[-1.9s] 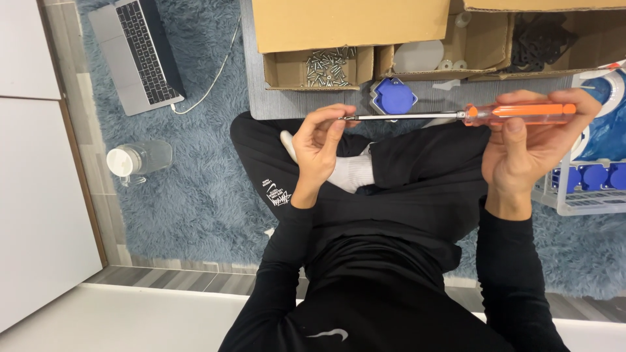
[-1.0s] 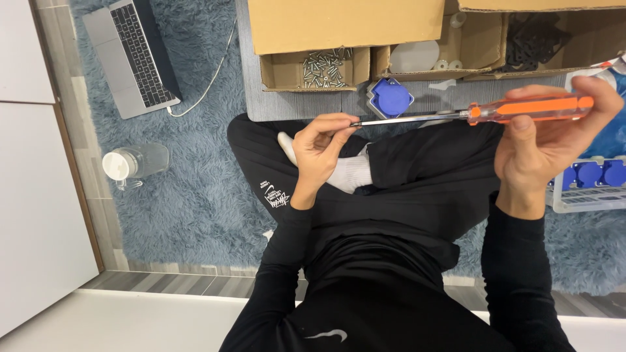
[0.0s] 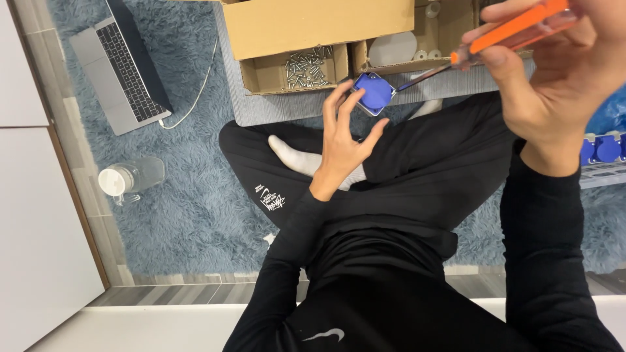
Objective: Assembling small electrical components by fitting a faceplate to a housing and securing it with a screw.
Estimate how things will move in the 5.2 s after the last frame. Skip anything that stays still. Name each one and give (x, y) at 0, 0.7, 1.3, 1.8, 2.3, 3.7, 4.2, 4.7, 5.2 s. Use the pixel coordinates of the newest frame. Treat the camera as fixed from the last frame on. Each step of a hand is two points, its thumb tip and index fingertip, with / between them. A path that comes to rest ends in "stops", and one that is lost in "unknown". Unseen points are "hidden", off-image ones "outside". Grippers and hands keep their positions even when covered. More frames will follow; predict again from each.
orange-handled screwdriver: (471, 54) (446, 55) (441, 55) (438, 57) (442, 52) (432, 64) (432, 66) (429, 68) (426, 67)
right hand: (484, 41)/outside (438, 66)/outside (416, 66)/outside (432, 70)/(447, 5) (461, 60)/outside (424, 71)/(444, 14) (430, 81)/(442, 16) (422, 75)/(439, 23) (435, 86)/(432, 23)

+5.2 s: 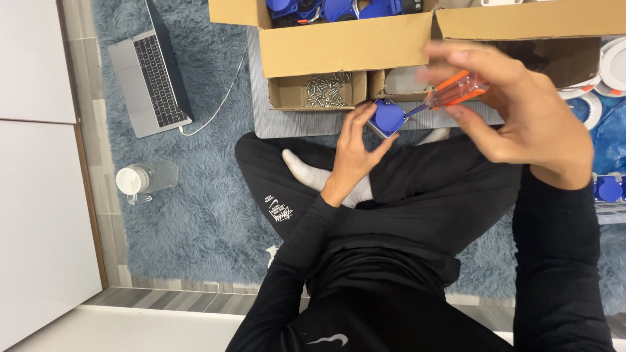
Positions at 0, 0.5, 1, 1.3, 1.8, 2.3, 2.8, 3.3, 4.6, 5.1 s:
orange-handled screwdriver: (442, 96) (441, 98) (445, 95) (443, 100) (447, 97) (445, 104) (444, 96) (445, 89) (364, 86) (367, 87)
left hand: (394, 136)/(372, 106) (394, 136)/(373, 107) (393, 136)/(373, 107) (393, 136)/(373, 106) (393, 137)/(373, 108) (394, 137)/(373, 108) (395, 137)/(373, 110) (400, 132)/(372, 113) (394, 138)/(383, 117) (394, 136)/(385, 120)
right hand: (449, 113)/(451, 59) (427, 99)/(450, 62) (448, 109)/(454, 58) (449, 111)/(452, 67) (429, 74)/(472, 56) (463, 115)/(452, 82) (434, 97)/(461, 50) (439, 76)/(473, 41) (366, 95)/(386, 80) (370, 95)/(390, 80)

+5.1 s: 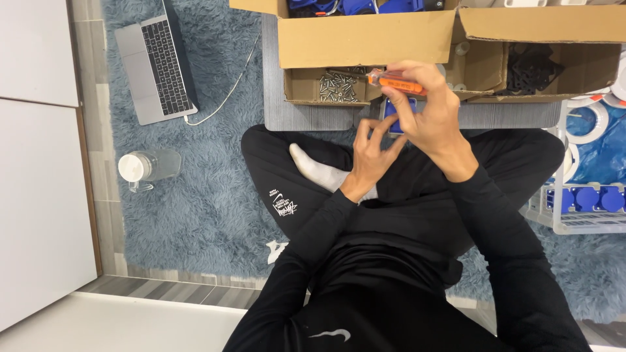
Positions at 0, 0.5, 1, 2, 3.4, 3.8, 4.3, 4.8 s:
orange-handled screwdriver: (383, 80) (426, 92) (485, 123) (488, 132) (510, 134) (522, 106) (511, 74) (481, 73)
small silver screw: hidden (340, 75) (356, 126) (362, 139) (396, 160) (427, 126) (433, 101) (426, 102)
left hand: (403, 134)/(395, 117) (396, 147)/(378, 126) (350, 140)/(346, 113) (356, 146)/(355, 135) (386, 157)/(387, 137) (411, 144)/(390, 105) (413, 134)/(394, 101) (410, 134)/(394, 104)
right hand: (385, 89)/(408, 73) (444, 95)/(484, 86) (521, 117)/(568, 106) (526, 129)/(572, 112) (539, 122)/(614, 84) (558, 99)/(619, 77) (526, 62)/(616, 21) (478, 69)/(542, 24)

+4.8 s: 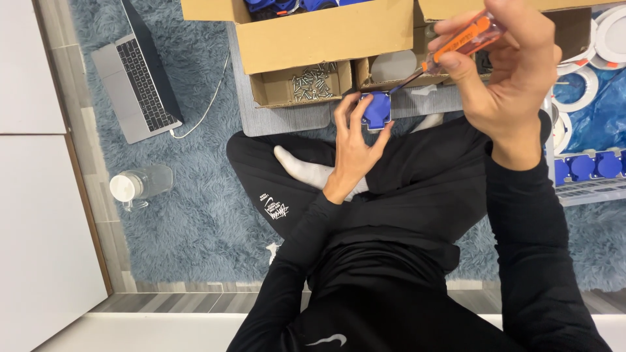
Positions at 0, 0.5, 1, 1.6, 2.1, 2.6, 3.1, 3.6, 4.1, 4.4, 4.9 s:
orange-handled screwdriver: (438, 59) (424, 54) (424, 50) (421, 50) (420, 52) (415, 53) (412, 50) (419, 55) (414, 52) (415, 60) (424, 54)
right hand: (437, 54)/(487, 2) (408, 52)/outside (393, 31)/outside (408, 53)/outside (409, 52)/outside (401, 57)/outside (413, 60)/outside (398, 51)/outside (394, 64)/(412, 4) (420, 69)/(412, 8) (404, 30)/outside

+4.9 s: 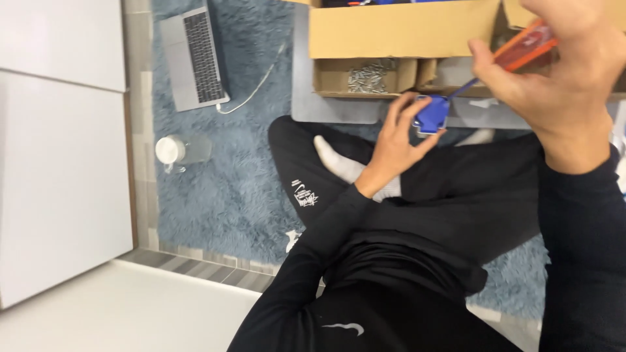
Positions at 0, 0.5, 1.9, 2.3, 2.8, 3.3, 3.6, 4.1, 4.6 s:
orange-handled screwdriver: (499, 61) (495, 64) (495, 58) (492, 62) (490, 65) (488, 77) (491, 76) stops
right hand: (481, 34)/outside (506, 71)/outside (464, 44)/(511, 9) (476, 67)/(501, 9) (472, 66)/(501, 16) (490, 87)/(492, 38) (484, 91)/(505, 32) (453, 53)/(521, 18) (484, 87)/(507, 25)

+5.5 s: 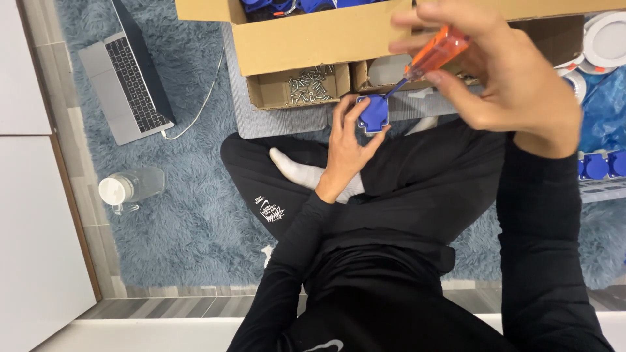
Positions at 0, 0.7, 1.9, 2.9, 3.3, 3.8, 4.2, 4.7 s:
orange-handled screwdriver: (422, 65) (424, 67) (421, 63) (419, 61) (416, 61) (417, 63) (424, 63) (441, 64)
right hand: (429, 77)/(425, 12) (385, 51)/(448, 13) (386, 39)/(435, 4) (392, 45)/(429, 6) (416, 70)/(422, 12) (397, 60)/(424, 13) (387, 46)/outside (457, 41)/outside

